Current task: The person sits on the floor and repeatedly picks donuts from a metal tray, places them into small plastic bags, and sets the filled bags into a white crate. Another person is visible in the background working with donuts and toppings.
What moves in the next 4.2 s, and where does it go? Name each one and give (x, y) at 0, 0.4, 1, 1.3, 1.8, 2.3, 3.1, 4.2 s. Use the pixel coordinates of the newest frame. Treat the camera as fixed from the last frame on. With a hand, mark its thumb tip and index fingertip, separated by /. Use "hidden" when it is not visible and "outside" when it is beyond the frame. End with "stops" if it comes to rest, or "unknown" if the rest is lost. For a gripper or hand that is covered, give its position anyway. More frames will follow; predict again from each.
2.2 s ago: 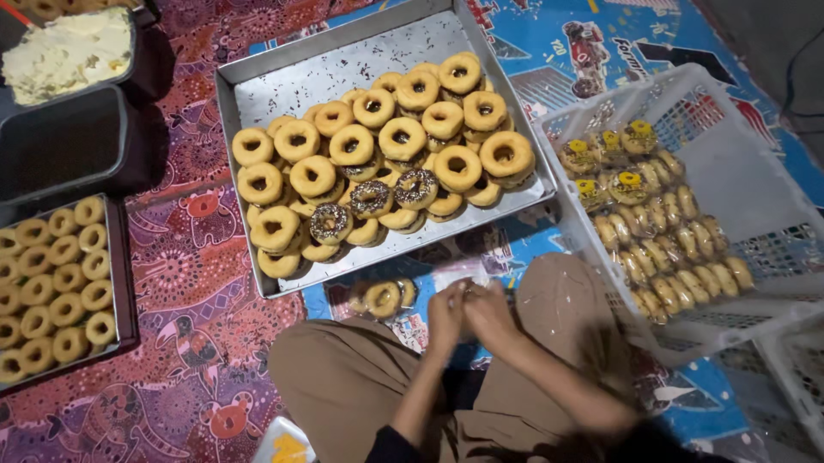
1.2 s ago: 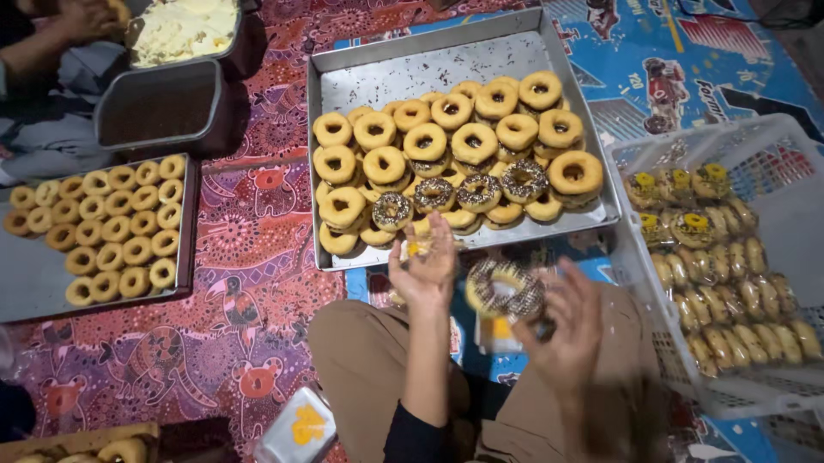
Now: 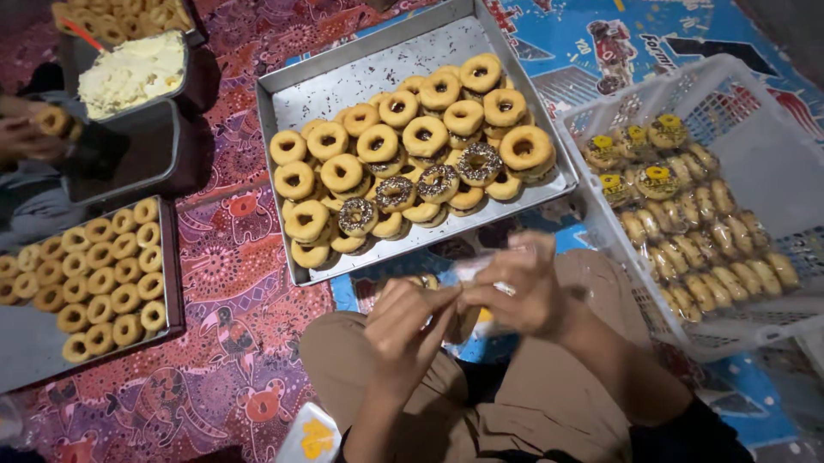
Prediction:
chocolate sprinkle donut: (416, 293) (410, 309) (401, 298) (402, 289) (402, 289) hidden hidden hidden
chocolate sprinkle donut: (525, 148) (525, 148) (525, 148) (525, 148) (525, 148) (525, 148) (442, 262) hidden
clear bag with yellow logo: (451, 306) (406, 310) (400, 298) (402, 289) (402, 289) hidden hidden hidden
clear bag with yellow logo: hidden hidden hidden (482, 306) (480, 305) (414, 268) (424, 250) (440, 299)
left hand: (458, 301)/(453, 288) (380, 259)/(382, 261) (380, 296)/(375, 297) (450, 269)/(442, 262) (477, 284)/(476, 277) (389, 257)/(401, 248) (389, 248)/(414, 217) (436, 320)/(417, 324)
right hand: (479, 325)/(471, 299) (446, 322)/(425, 289) (480, 297)/(480, 274) (487, 275)/(486, 274) (482, 302)/(478, 298) (477, 254)/(469, 240) (444, 280)/(485, 221) (449, 318)/(441, 296)

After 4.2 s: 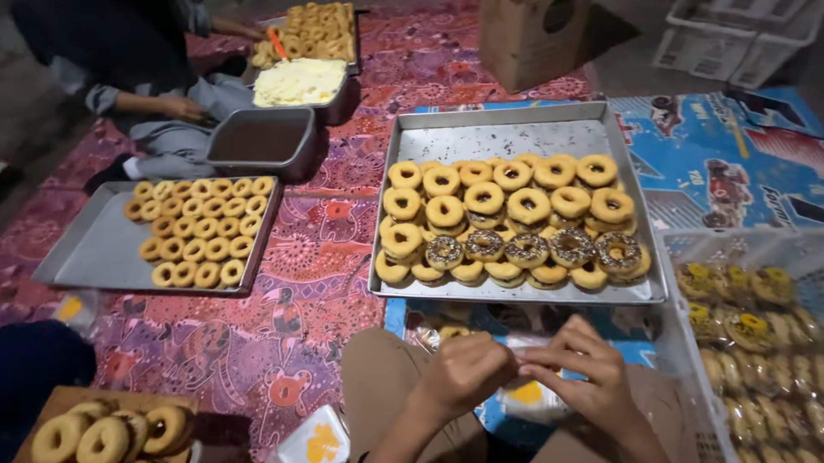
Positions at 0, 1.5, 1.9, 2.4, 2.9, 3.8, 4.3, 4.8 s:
chocolate sprinkle donut: hidden (468, 349) (447, 334) (447, 334) (447, 334) hidden hidden hidden
chocolate sprinkle donut: (617, 252) (617, 252) (617, 252) (617, 252) (617, 252) (615, 283) (491, 299) (547, 412)
clear bag with yellow logo: (515, 358) (469, 349) (447, 334) (447, 334) (447, 334) hidden hidden hidden
clear bag with yellow logo: hidden hidden (522, 387) (547, 386) (605, 387) (488, 287) (476, 288) (550, 415)
left hand: (520, 372)/(503, 368) (450, 333)/(443, 327) (509, 395)/(504, 380) (558, 370)/(557, 372) (618, 389)/(617, 381) (463, 264)/(489, 256) (494, 290)/(509, 268) (539, 379)/(529, 365)
right hand: (527, 376)/(528, 353) (526, 353)/(524, 344) (528, 375)/(530, 370) (572, 405)/(566, 395) (607, 413)/(593, 391) (607, 306)/(682, 273) (530, 331)/(563, 281) (567, 372)/(566, 324)

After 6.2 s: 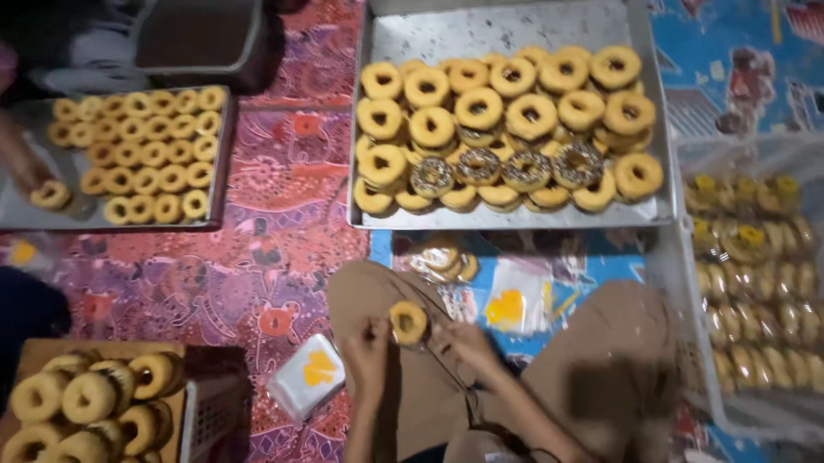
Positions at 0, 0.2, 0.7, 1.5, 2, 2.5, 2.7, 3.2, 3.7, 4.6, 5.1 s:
chocolate sprinkle donut: (408, 322) (429, 276) (443, 254) (443, 254) hidden hidden hidden hidden hidden hidden hidden
chocolate sprinkle donut: (577, 166) (577, 166) (577, 166) (577, 166) (577, 166) (574, 225) (511, 238) (501, 246) (452, 249) (520, 286) (458, 324)
clear bag with yellow logo: (408, 322) (429, 276) (443, 254) (443, 254) hidden hidden hidden hidden hidden hidden hidden
clear bag with yellow logo: hidden hidden (511, 295) (571, 297) (471, 222) (444, 192) (485, 210) (474, 224) (447, 259) (539, 300) (454, 333)
left hand: (386, 318)/(384, 326) (409, 267)/(404, 274) (494, 297)/(492, 280) (577, 279)/(573, 261) (445, 200)/(458, 196) (421, 195)/(459, 173) (445, 208)/(491, 182) (486, 229)/(495, 174) (493, 260)/(490, 218) (545, 335)/(550, 330) (441, 246)/(443, 247)
right hand: (440, 331)/(439, 341) (517, 296)/(517, 296) (522, 283)/(525, 279) (594, 304)/(582, 292) (528, 258)/(534, 217) (561, 245)/(661, 182) (500, 271)/(583, 207) (502, 278)/(603, 216) (512, 293)/(571, 217) (556, 330)/(549, 311) (524, 312)/(523, 289)

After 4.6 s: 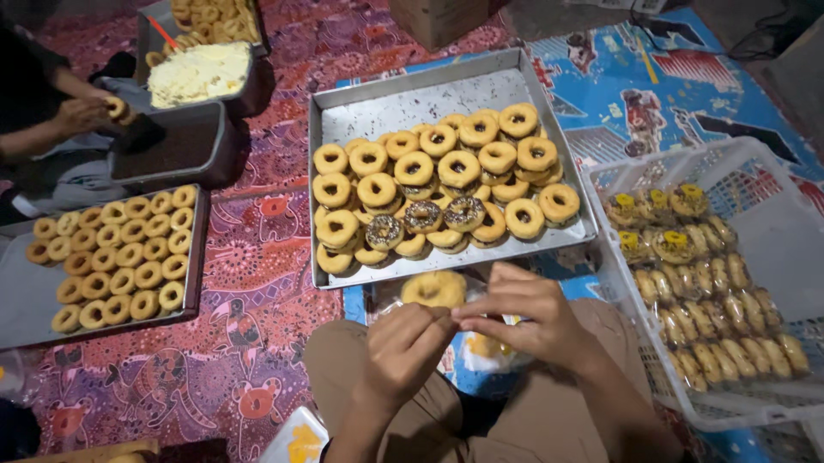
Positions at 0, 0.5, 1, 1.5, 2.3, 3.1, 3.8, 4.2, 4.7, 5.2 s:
chocolate sprinkle donut: (434, 292) (408, 349) (376, 364) (415, 312) (412, 307) hidden hidden hidden hidden hidden
chocolate sprinkle donut: (463, 213) (463, 213) (463, 213) (463, 213) (463, 213) (463, 213) (432, 297) (406, 285) (425, 314) (392, 351)
clear bag with yellow logo: (434, 292) (399, 353) (377, 361) (415, 310) (412, 307) hidden hidden hidden hidden hidden
clear bag with yellow logo: hidden hidden hidden (482, 352) (493, 360) (465, 295) (383, 275) (394, 282) (440, 316) (393, 355)
left hand: (459, 329)/(455, 319) (383, 282)/(387, 283) (358, 364)/(355, 375) (425, 316)/(416, 308) (466, 327)/(481, 328) (423, 325)/(407, 296) (366, 282)/(385, 263) (396, 277)/(393, 262) (447, 338)/(440, 325) (372, 306)/(378, 299)
right hand: (472, 326)/(463, 311) (484, 341)/(482, 320) (425, 358)/(426, 371) (491, 362)/(486, 344) (483, 350)/(491, 315) (463, 322)/(468, 288) (431, 308)/(480, 253) (428, 294)/(451, 256) (479, 317)/(464, 294) (514, 310)/(520, 302)

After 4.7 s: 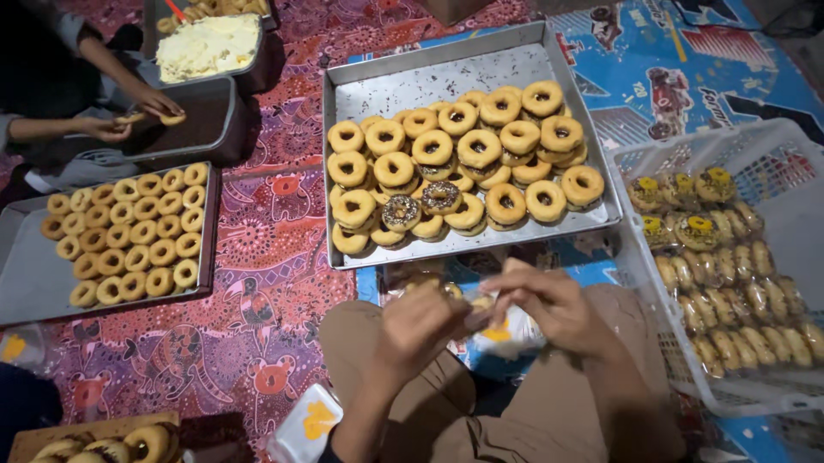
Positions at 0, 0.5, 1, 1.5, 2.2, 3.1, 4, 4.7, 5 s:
chocolate sprinkle donut: hidden hidden hidden hidden hidden hidden hidden (609, 301) (801, 245)
chocolate sprinkle donut: hidden hidden hidden hidden hidden hidden (697, 250) (725, 253) (725, 253)
chocolate sprinkle donut: hidden hidden hidden hidden (537, 317) (654, 274) (668, 264) stops
chocolate sprinkle donut: (444, 296) (411, 332) (383, 355) (508, 315) (566, 324) (729, 216) stops
clear bag with yellow logo: hidden hidden hidden hidden hidden hidden hidden (611, 300) (801, 239)
clear bag with yellow logo: hidden hidden hidden hidden hidden hidden (696, 244) (727, 249) (727, 249)
clear bag with yellow logo: hidden hidden hidden hidden (538, 316) (655, 269) (671, 259) stops
clear bag with yellow logo: (457, 298) (411, 335) (382, 353) (509, 308) (571, 318) (728, 211) stops
left hand: (465, 319)/(459, 307) (391, 287)/(396, 281) (356, 358)/(356, 365) (438, 290)/(428, 281) (519, 311)/(524, 292) (437, 319)/(408, 288) (455, 307)/(437, 282) (538, 327)/(531, 299) (467, 317)/(446, 281)
right hand: (498, 300)/(484, 276) (528, 293)/(533, 285) (402, 359)/(405, 364) (504, 322)/(505, 304) (561, 333)/(562, 306) (663, 267)/(674, 272) (713, 255)/(716, 256) (557, 347)/(555, 299) (769, 248)/(789, 247)

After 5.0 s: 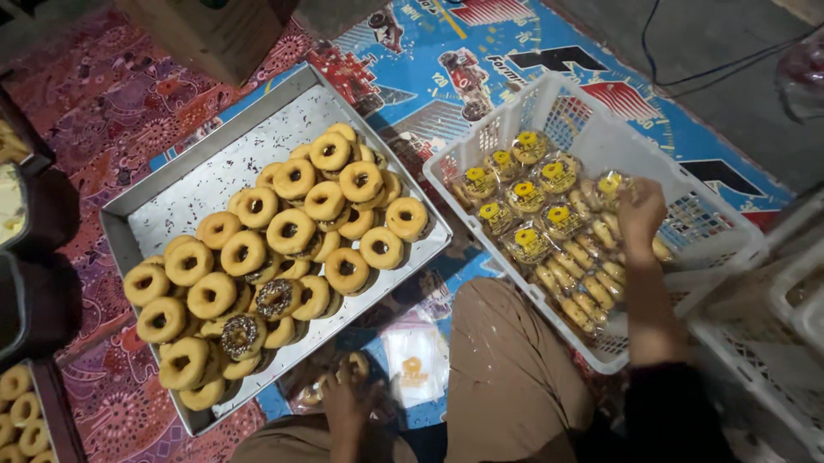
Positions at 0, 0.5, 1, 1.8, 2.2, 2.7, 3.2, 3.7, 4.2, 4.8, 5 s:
chocolate sprinkle donut: hidden hidden (516, 290) (563, 291) stops
chocolate sprinkle donut: (613, 190) (601, 205) (595, 228) stops
clear bag with yellow logo: hidden hidden (511, 288) (560, 286) stops
clear bag with yellow logo: (610, 185) (600, 200) (595, 223) stops
bagged donut with yellow logo: hidden hidden hidden hidden (462, 380) (588, 250) (597, 267) stops
bagged donut with yellow logo: hidden hidden hidden hidden (336, 359) (387, 358) (453, 355) (638, 244) (630, 248) stops
bagged donut with yellow logo: hidden hidden hidden hidden (313, 403) (313, 403) (313, 403) (343, 414) (367, 422) (523, 428) (605, 309)
left hand: (382, 379)/(346, 353) (347, 379)/(340, 364) (397, 397)/(395, 378) (310, 369)/(300, 360) (432, 402)/(414, 378) (344, 339)/(318, 330) (422, 311)/(467, 324) (340, 388)/(312, 378) (379, 404)/(365, 384) (518, 406)/(549, 425) (497, 428)/(527, 431)
right hand: (601, 188)/(616, 178) (592, 207)/(600, 190) (517, 304)/(515, 277) (545, 323)/(550, 306) (466, 384)/(456, 361) (588, 247)/(605, 230) (458, 359)/(441, 313) (624, 216)/(640, 225) (490, 361)/(485, 340) (524, 397)/(519, 366) (605, 305)/(612, 295)

